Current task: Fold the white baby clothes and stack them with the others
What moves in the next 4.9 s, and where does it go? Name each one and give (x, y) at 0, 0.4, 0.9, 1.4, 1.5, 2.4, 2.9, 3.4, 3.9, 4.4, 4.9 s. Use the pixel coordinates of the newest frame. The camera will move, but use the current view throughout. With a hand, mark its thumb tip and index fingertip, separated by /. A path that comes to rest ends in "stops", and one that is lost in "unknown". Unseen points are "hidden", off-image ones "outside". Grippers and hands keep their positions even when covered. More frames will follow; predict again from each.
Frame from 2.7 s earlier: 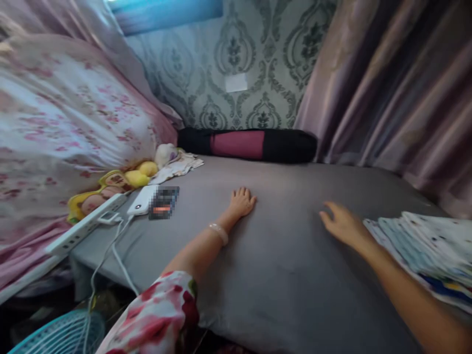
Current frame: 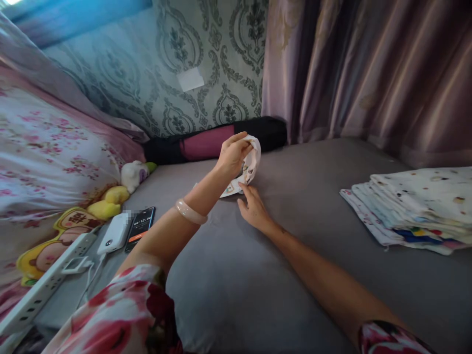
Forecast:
white lion-print baby shirt: (249, 167) (237, 177) (249, 198) (252, 207) (252, 207) (244, 196) (226, 188) (241, 139) (232, 160) (232, 196) (251, 219)
left hand: (246, 143)/(246, 131) (215, 154)/(217, 143) (219, 170)/(221, 177) (222, 187)/(221, 175) (223, 186)/(223, 178) (198, 154)/(200, 153) (192, 119)/(194, 121) (199, 113)/(200, 117) (191, 115)/(196, 118) (181, 129)/(185, 132) (225, 185)/(227, 186)
right hand: (241, 199)/(239, 183) (266, 165)/(266, 164) (270, 157)/(274, 153) (285, 164)/(287, 162) (284, 166)/(287, 163) (280, 145)/(287, 148) (271, 101)/(277, 110) (275, 90)/(279, 98) (275, 93)/(276, 103) (264, 120)/(276, 130) (266, 180)/(268, 182)

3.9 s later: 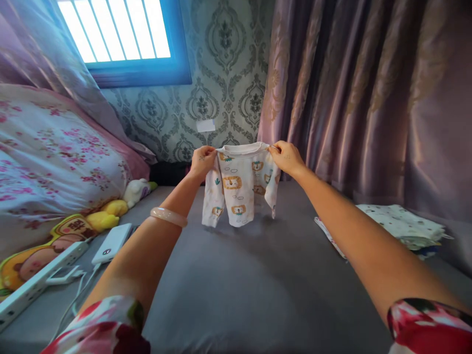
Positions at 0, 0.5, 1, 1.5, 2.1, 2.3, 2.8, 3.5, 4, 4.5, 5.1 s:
white lion-print baby shirt: (242, 183) (240, 204) (244, 234) (244, 234) (239, 218) (239, 219) (239, 212) stops
left hand: (217, 152)/(218, 154) (211, 159)/(211, 162) (223, 207)/(224, 209) (230, 204)/(229, 205) (228, 195)/(224, 197) (227, 196)/(225, 194) (257, 204)/(259, 203) (262, 206)/(264, 203) (263, 207)/(264, 203) (260, 204)/(261, 202) (244, 208)/(245, 201)
right hand: (270, 148)/(270, 153) (264, 162)/(270, 168) (258, 206)/(260, 208) (252, 205)/(253, 206) (246, 197)/(247, 197) (248, 192)/(250, 197) (268, 201)/(270, 207) (287, 210)/(293, 212) (304, 206)/(305, 204) (276, 203)/(275, 202) (276, 209)/(277, 207)

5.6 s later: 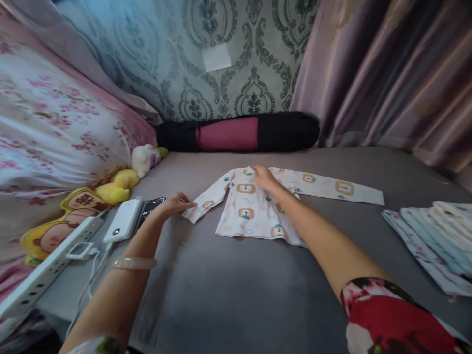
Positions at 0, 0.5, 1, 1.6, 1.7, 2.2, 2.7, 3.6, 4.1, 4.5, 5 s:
left hand: (196, 205)/(190, 205) (181, 175)/(176, 175) unknown
right hand: (256, 173)/(252, 170) (234, 177)/(232, 172) (224, 182)/(228, 173) (287, 186)/(282, 188) (303, 200)/(302, 207) (306, 232)/(307, 234) (312, 234)/(306, 219) (306, 195)/(301, 191) (306, 188)/(298, 187) (289, 184)/(286, 181) (269, 177)/(276, 170)

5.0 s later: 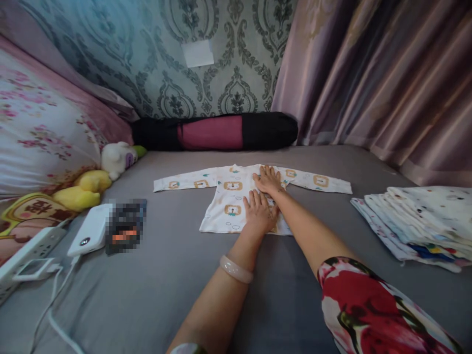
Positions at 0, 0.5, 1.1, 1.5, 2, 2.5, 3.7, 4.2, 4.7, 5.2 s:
white lion-print baby shirt: (248, 197) (248, 197) (248, 197) (248, 197) (248, 197) hidden (253, 198) (247, 205) stops
left hand: (277, 206)/(261, 193) (253, 197)/(255, 190) (254, 200)/(257, 192) (256, 202)/(259, 191) (283, 208)/(277, 196) (276, 182)/(276, 185) (271, 173)/(264, 168) (244, 169)/(239, 167) (232, 173)/(232, 167) (229, 177)/(230, 169)
right hand: (256, 174)/(262, 167) (258, 184)/(261, 174) (261, 208)/(261, 194) (264, 205)/(261, 194) (333, 179)/(338, 178) unknown

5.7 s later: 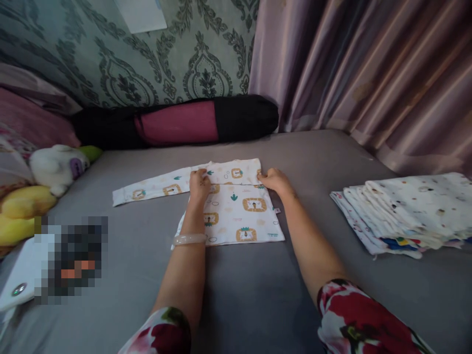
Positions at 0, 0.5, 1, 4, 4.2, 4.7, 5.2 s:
white lion-print baby shirt: (233, 202) (233, 201) (232, 201) hidden (235, 199) (230, 201) (224, 201)
right hand: (257, 174)/(263, 180) (263, 169)/(263, 170) (234, 171)/(241, 161) (193, 175)/(194, 174) (189, 178)/(188, 177) (186, 182)/(186, 174) (205, 161)/(201, 160)

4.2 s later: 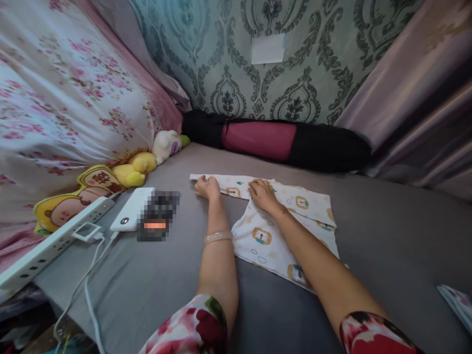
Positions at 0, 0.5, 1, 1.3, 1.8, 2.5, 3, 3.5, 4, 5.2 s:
white lion-print baby shirt: (284, 226) (286, 228) (293, 230) (287, 230) (284, 229) stops
left hand: (210, 179)/(205, 175) (215, 153)/(211, 148) (275, 161)/(274, 155) (306, 192)/(308, 191) (258, 195)/(257, 189) (255, 194)/(249, 195) (253, 198)/(250, 196) (243, 197)/(241, 194) (280, 192)/(279, 186) (286, 194)/(280, 183)
right hand: (250, 188)/(248, 186) (247, 190)/(247, 183) (273, 178)/(266, 175) (323, 187)/(296, 184) (310, 196)/(313, 192) (316, 208)/(315, 203) (315, 208)/(314, 203) (323, 208)/(320, 202) (283, 198)/(282, 189) (294, 196)/(297, 187)

